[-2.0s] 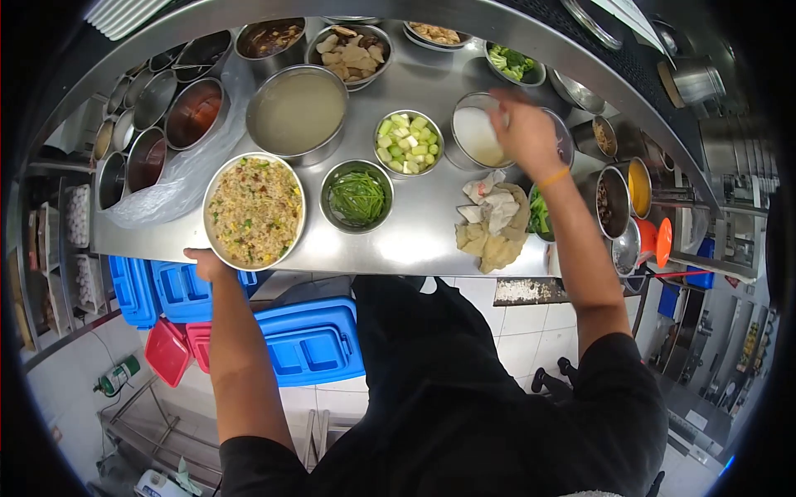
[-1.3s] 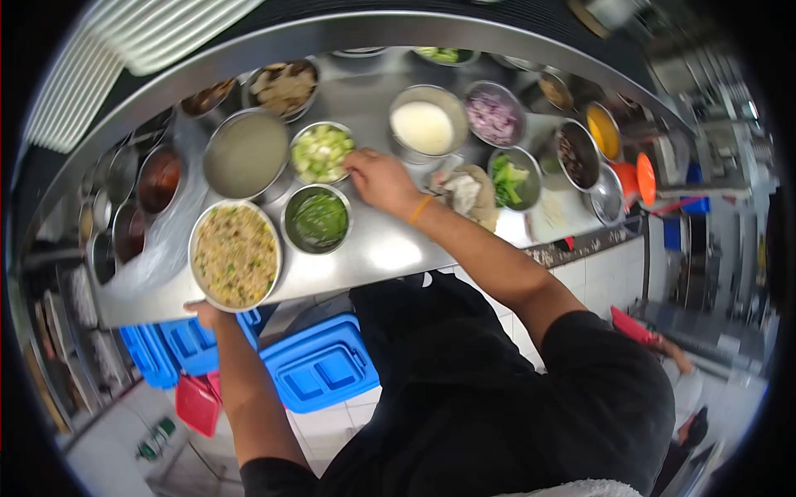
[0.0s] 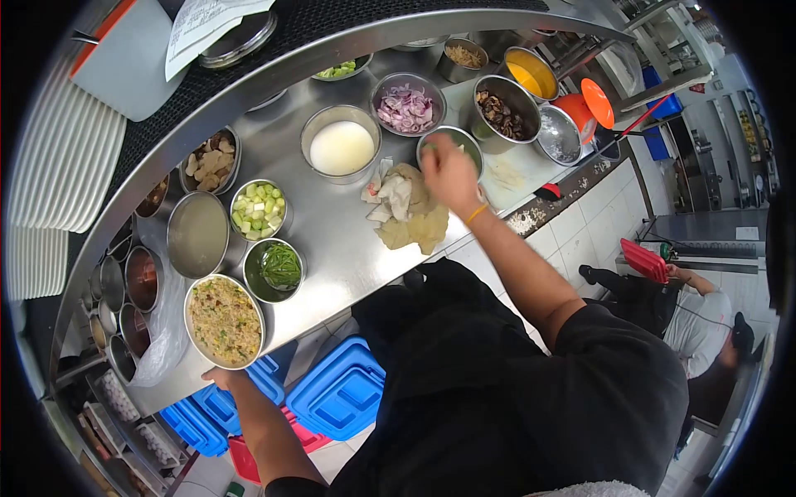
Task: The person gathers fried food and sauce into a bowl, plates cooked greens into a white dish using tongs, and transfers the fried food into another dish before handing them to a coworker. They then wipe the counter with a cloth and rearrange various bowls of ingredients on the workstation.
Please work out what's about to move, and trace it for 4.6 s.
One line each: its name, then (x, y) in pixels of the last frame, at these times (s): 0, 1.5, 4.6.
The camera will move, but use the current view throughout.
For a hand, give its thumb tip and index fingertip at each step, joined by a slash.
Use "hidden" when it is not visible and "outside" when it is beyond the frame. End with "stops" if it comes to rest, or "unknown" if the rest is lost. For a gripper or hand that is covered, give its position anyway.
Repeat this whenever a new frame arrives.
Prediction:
right hand: (423, 158)/(427, 151) (489, 177)/(488, 192) (403, 222)/(408, 184)

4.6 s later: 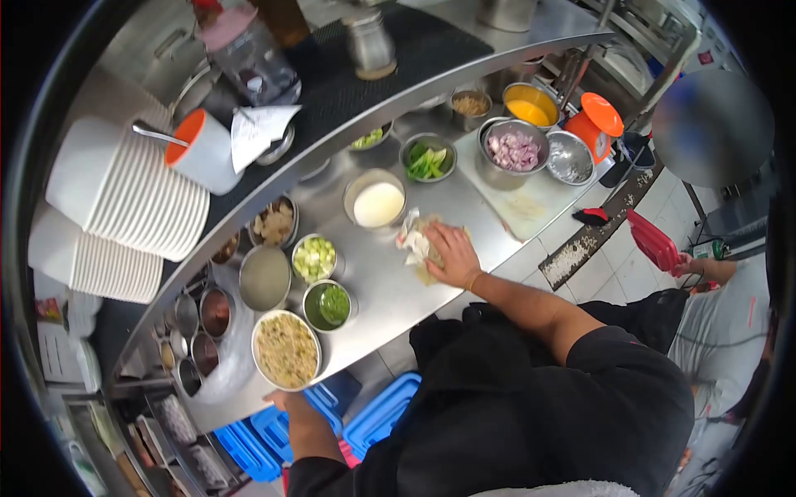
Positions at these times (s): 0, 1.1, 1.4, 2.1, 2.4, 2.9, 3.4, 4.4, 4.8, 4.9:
steel pot of white liquid: (376, 201) (376, 201) (376, 201) (376, 201) (376, 201) (376, 201) (345, 199) (313, 200) stops
crumpled beige and white cloth: (427, 246) (405, 267) (404, 268) (402, 268) (412, 247) (422, 236) (425, 248) stops
right hand: (430, 260)/(429, 228) (420, 265)/(414, 236) (421, 265)/(414, 237) (419, 267)/(413, 236) (439, 248)/(425, 224) (422, 219)/(427, 204) (363, 199)/(367, 200) (361, 237)/(368, 238) (274, 165)/(281, 166) (269, 165)/(276, 165)

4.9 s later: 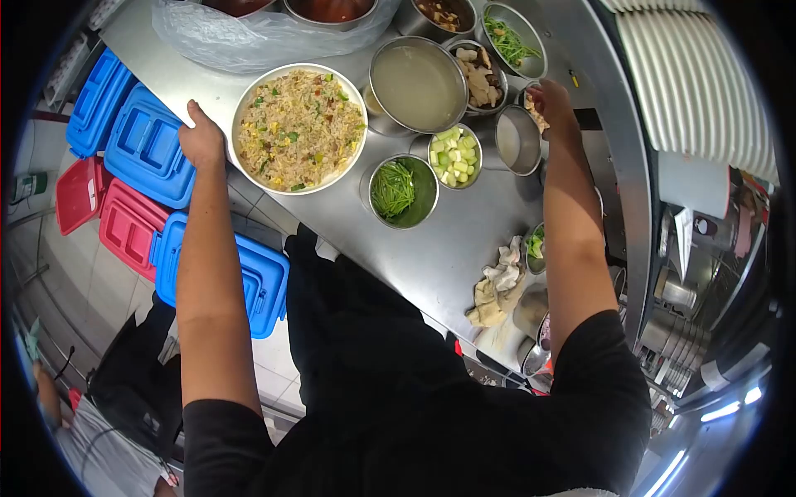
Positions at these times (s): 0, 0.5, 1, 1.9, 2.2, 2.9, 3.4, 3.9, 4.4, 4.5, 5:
steel pot of white liquid: (511, 140) (511, 140) (511, 140) (511, 140) (511, 140) (511, 140) (515, 140) (528, 126) (535, 73) stops
large steel bowl of cooked greens: (514, 41) (513, 34) (574, 133) (490, 257) stops
steel bowl of fried pieces: (534, 107) (534, 107) (534, 107) (534, 107) (534, 107) (507, 38) (495, 28) stops
right hand: (539, 77)/(535, 82) (532, 58)/(528, 54) (613, 176)/(601, 162) (540, 269)/(527, 280) (558, 150)/(550, 152) (519, 60)/(517, 59) (536, 124)/(532, 136) (540, 150)/(530, 150) (541, 94)/(534, 89) (541, 92)/(534, 89) (549, 165)/(562, 170)

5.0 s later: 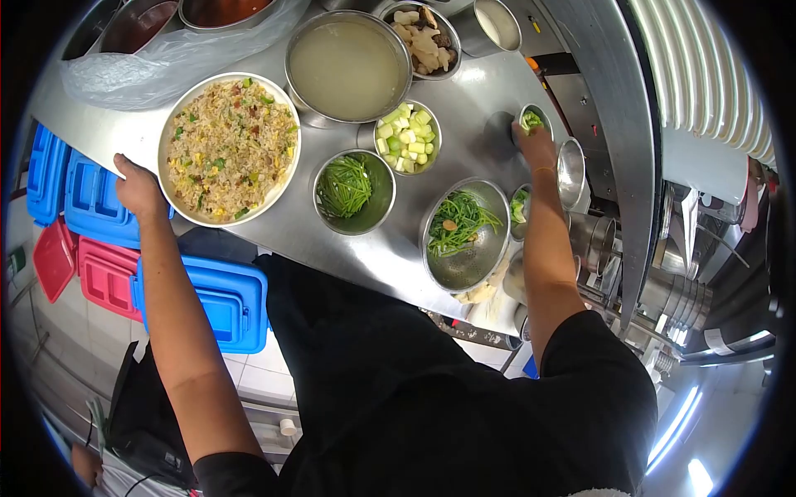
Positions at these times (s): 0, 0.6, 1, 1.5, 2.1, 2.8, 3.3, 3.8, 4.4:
large steel bowl of cooked greens: (466, 235) (466, 235) (466, 235) (466, 235) (466, 235) (465, 233) (469, 235) (480, 241) (484, 256)
steel bowl of broccoli: (534, 123) (517, 75) (514, 74) (526, 83) (526, 83) hidden hidden hidden hidden
left hand: (119, 153)/(133, 168) (119, 153)/(131, 169) (118, 153)/(129, 175) (117, 153)/(128, 174) (112, 177)/(116, 181) (147, 190)/(150, 188) unknown
right hand: (520, 124)/(535, 127) (504, 94)/(507, 91) (503, 97)/(510, 92) (491, 53)/(506, 43) (534, 199)/(548, 189) (514, 263)/(518, 259) (521, 258)/(526, 252) (516, 269)/(522, 259) (521, 294)/(525, 285)

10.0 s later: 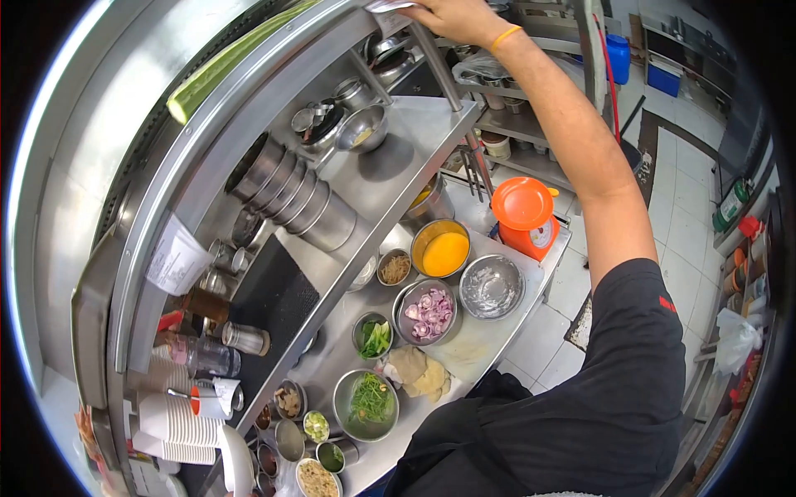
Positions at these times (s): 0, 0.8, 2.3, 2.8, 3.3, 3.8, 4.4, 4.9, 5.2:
white square dish: (236, 460) (335, 442) (369, 468) (396, 468) (393, 455) (377, 437) (374, 445) stops
metal tongs: (473, 168) hidden (487, 179) (499, 172) (520, 190) (415, 347) (368, 419) outside (389, 494)
small empty steel bowl: hidden hidden hidden hidden hidden hidden (277, 395) (313, 302) (322, 302)
left hand: outside/(240, 496) (349, 479)/(336, 472) (341, 479)/(358, 472) (373, 480)/(388, 471) (379, 465)/(391, 460) (366, 449)/(373, 445) (345, 453)/(351, 444) (356, 496)/(361, 491) (360, 496)/(365, 492)
right hand: (418, 14)/outside (346, 423)/(344, 419) (435, 164)/(437, 152) (455, 145)/(451, 136) (497, 209)/(502, 210) (409, 391)/(400, 387) (359, 439)/(370, 437) (332, 310)/(332, 299) (319, 299)/(323, 295)

